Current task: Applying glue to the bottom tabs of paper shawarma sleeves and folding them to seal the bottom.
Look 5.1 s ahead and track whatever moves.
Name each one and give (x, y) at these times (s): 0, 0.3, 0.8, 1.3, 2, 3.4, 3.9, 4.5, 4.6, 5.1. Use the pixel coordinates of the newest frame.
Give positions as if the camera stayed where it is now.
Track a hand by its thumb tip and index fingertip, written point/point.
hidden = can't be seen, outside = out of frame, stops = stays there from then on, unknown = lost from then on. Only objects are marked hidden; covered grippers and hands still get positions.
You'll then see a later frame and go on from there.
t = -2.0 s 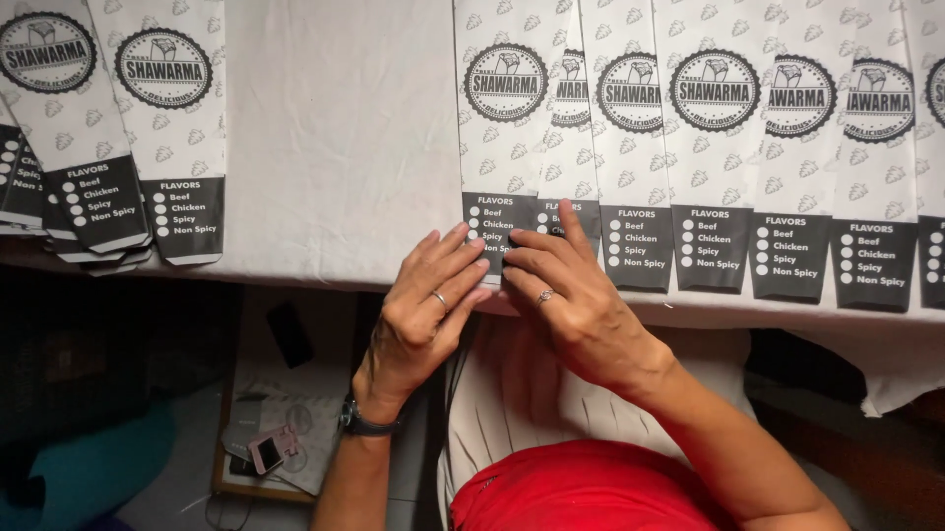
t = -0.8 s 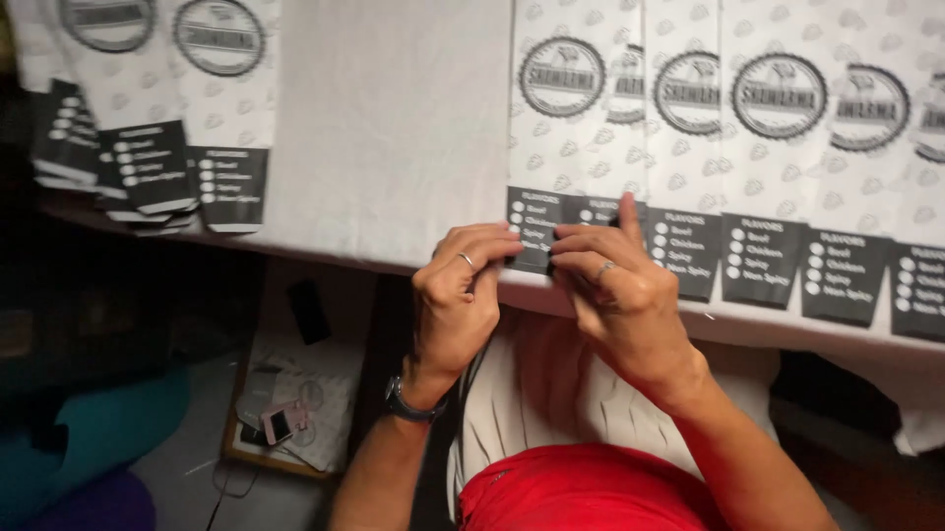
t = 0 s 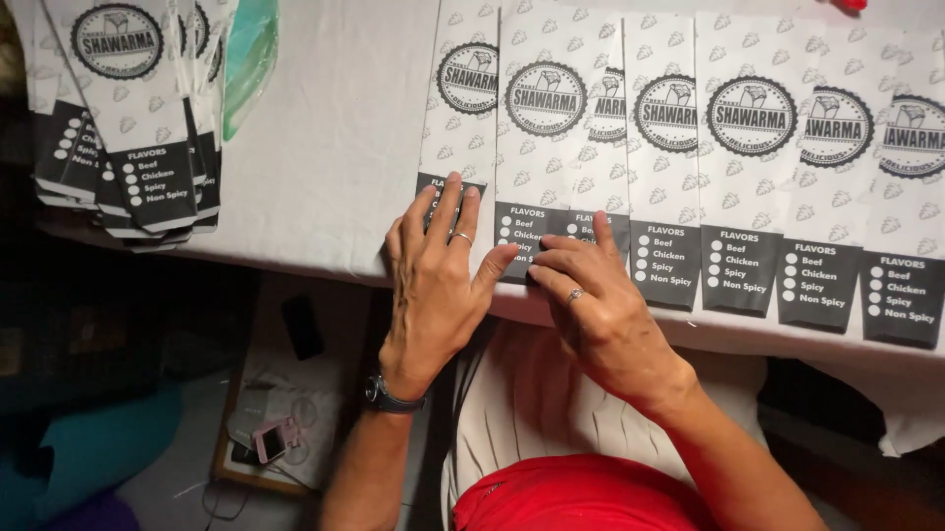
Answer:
printed paper shawarma sleeve: (461, 114) (461, 117) (456, 121) (457, 126) (453, 132) (465, 136) stops
printed paper shawarma sleeve: (131, 81) (131, 81) (131, 81) (131, 81) (131, 81) (418, 127) (409, 124) stops
left hand: (513, 245)/(473, 189) (528, 256)/(485, 191) (449, 274)/(448, 249) (458, 276)/(456, 258) (447, 256)/(444, 257) (454, 246)/(407, 191) (341, 206)/(336, 176) (371, 237)/(376, 205) (396, 238)/(399, 209) (404, 240)/(401, 214)
right hand: (554, 285)/(535, 272) (547, 284)/(531, 269) (546, 283)/(530, 272) (513, 290)/(497, 270) (469, 264)/(477, 267) (489, 259)/(461, 253) (498, 259)/(460, 252) (499, 258)/(460, 252) (495, 260)/(460, 253) (489, 265)/(457, 251)

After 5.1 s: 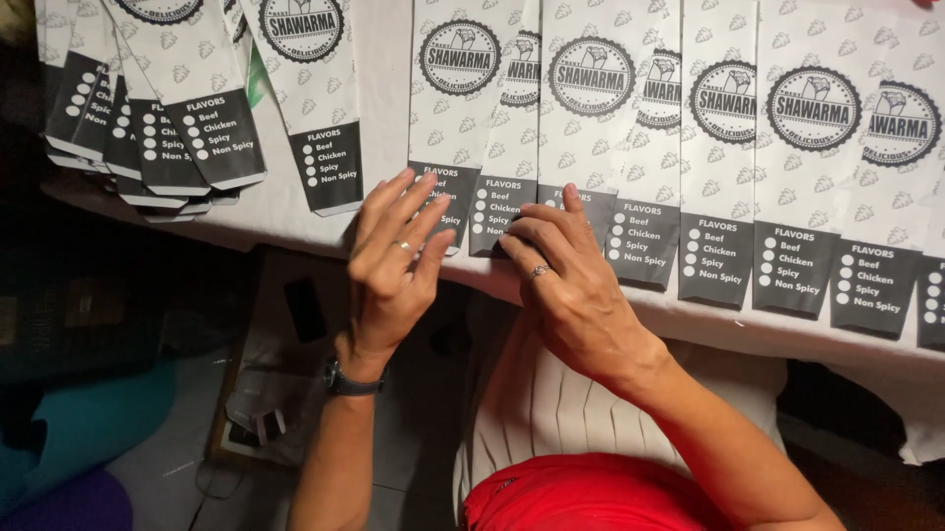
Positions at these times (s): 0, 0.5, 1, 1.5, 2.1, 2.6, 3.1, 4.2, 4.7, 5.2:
printed paper shawarma sleeve: (310, 62) (310, 62) (310, 62) (310, 62) (380, 80) (378, 83) (380, 87) stops
printed paper shawarma sleeve: (186, 43) (186, 43) (186, 43) (186, 43) (186, 43) (186, 43) (186, 43) (186, 43) (188, 60) (301, 81)
left hand: (448, 225)/(446, 197) (420, 253)/(420, 241) (412, 230)/(416, 231) (372, 215)/(391, 220) (427, 241)/(401, 208) (379, 252)/(366, 221) (361, 247)/(352, 221) (359, 223)/(346, 223) (283, 174)/(249, 158) (322, 222)/(318, 210)
right hand: (537, 256)/(504, 239) (449, 250)/(449, 248) (451, 237)/(455, 253) (449, 245)/(445, 244) (450, 246)/(436, 232) (449, 246)/(437, 237) (376, 246)/(386, 243) (391, 232)/(394, 230) (390, 229)/(373, 222) (391, 232)/(372, 225)

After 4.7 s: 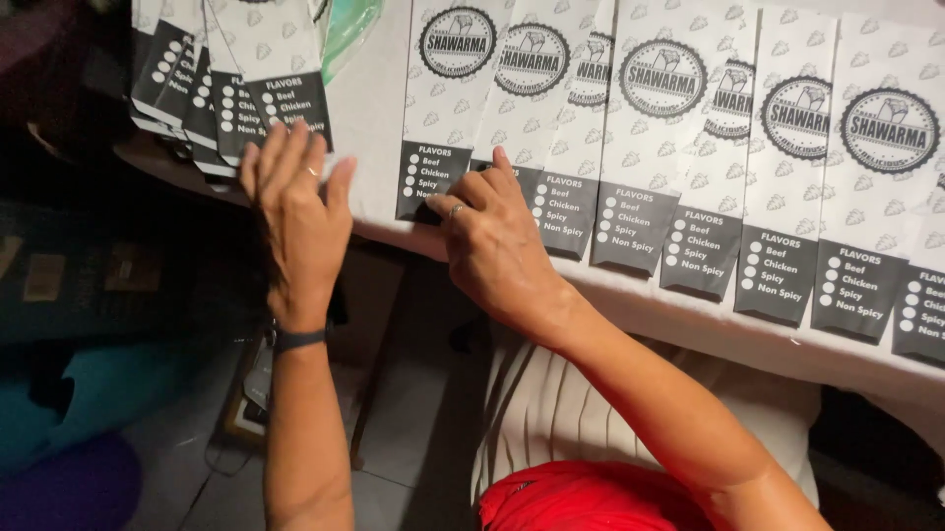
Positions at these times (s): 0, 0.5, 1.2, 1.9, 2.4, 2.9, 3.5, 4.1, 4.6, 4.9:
printed paper shawarma sleeve: (273, 37) (378, 65) (383, 70) (384, 73) (394, 66) (391, 68) (391, 68) hidden hidden hidden
left hand: (349, 154)/(317, 136) (385, 204)/(382, 191) (342, 209)/(340, 187) (357, 190)/(342, 190) (349, 195)/(343, 171) (410, 247)/(394, 236) (804, 241)/(816, 229) outside outside outside
right hand: (446, 217)/(431, 208) (448, 220)/(430, 211) (364, 207)/(371, 202) (351, 219)/(379, 204) (350, 201)/(396, 188) outside outside outside outside outside

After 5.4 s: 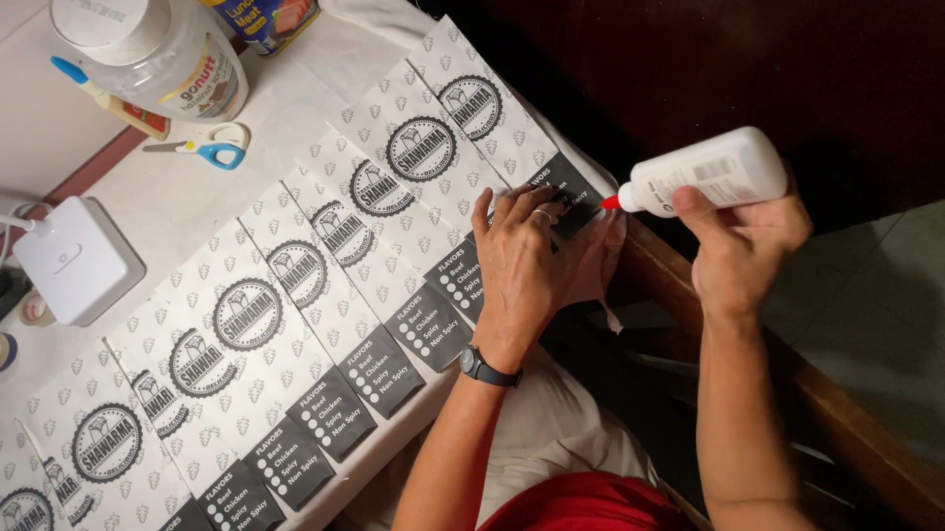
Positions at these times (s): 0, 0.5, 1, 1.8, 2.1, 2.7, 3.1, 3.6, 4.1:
white glue bottle with red nozzle: (703, 176) (668, 194) (745, 182) (603, 248) (656, 219) (655, 214) (629, 250) (554, 287) (588, 270)
left hand: (603, 223)/(565, 207) (553, 212)/(564, 217) (542, 216)/(555, 201) (539, 292)/(514, 257) (534, 278)/(515, 259) (502, 257)/(513, 254) (476, 309)/(477, 302) (503, 337)/(473, 310) (480, 313)/(477, 307)
right hand: (677, 190)/(715, 172) (646, 211)/(669, 194) (746, 189)/(760, 173) (581, 268)/(617, 231) (628, 242)/(667, 209) (638, 228)/(665, 212) (618, 268)/(635, 273) (529, 311)/(558, 275) (570, 287)/(600, 254)

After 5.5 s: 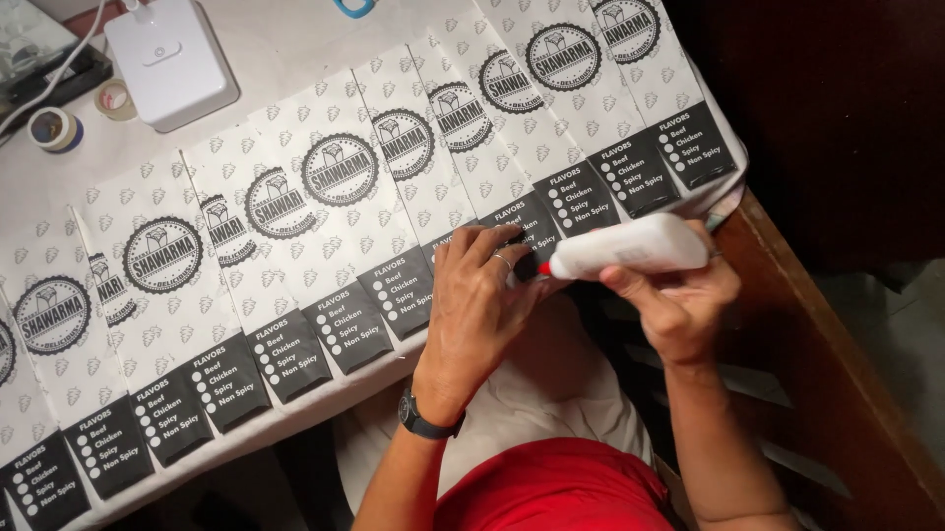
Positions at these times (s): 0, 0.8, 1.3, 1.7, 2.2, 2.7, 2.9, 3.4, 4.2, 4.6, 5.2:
white glue bottle with red nozzle: (628, 249) (663, 234) (636, 249) (571, 264) (612, 254) (574, 264) (621, 252) (520, 285) (510, 291) (564, 267) (460, 306)
left hand: (545, 289)/(529, 256) (517, 263)/(526, 256) (451, 283)/(453, 281) (477, 323)/(461, 286) (475, 305)/(463, 286) (454, 294)/(461, 285) (436, 302)/(446, 286) (415, 338)/(401, 316) (401, 325)/(401, 316) (389, 333)/(395, 312) (362, 370)/(342, 347)
right hand: (609, 269)/(649, 242) (626, 248)/(685, 208) (622, 260)/(650, 221) (557, 293)/(590, 250) (584, 268)/(627, 243) (557, 290)/(599, 253) (610, 266)/(638, 241) (519, 310)/(553, 282) (512, 309)/(538, 283) (564, 286)/(565, 285) (454, 336)/(489, 300)

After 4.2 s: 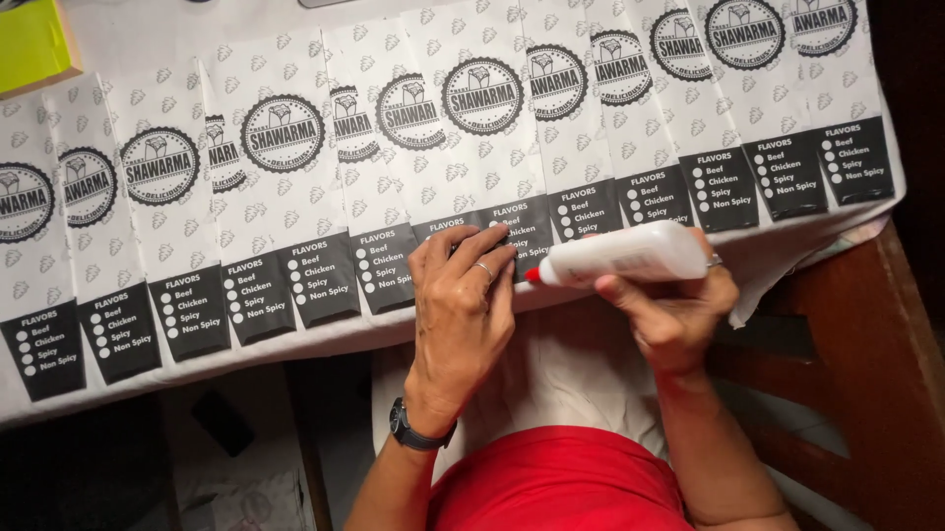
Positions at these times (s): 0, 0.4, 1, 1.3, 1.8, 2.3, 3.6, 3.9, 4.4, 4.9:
white glue bottle with red nozzle: (623, 258) (671, 250) (574, 260) (519, 272) (571, 265) (608, 252) (498, 265) (453, 272) (484, 254) (358, 275)
left hand: (512, 263)/(514, 253) (499, 267)/(513, 248) (461, 298)/(449, 270) (455, 313)/(449, 270) (450, 280)/(450, 271) (425, 286)/(444, 262) (386, 300)/(377, 286) (357, 300)/(375, 286) (291, 302)/(291, 288) (304, 339)/(294, 298)
right hand: (621, 277)/(656, 257) (665, 269)/(668, 269) (561, 288)/(606, 261) (471, 294)/(515, 263) (560, 288)/(606, 264) (591, 268)/(632, 249) (485, 288)/(526, 258) (435, 297)/(458, 272) (471, 283)/(518, 226) (342, 307)/(376, 269)

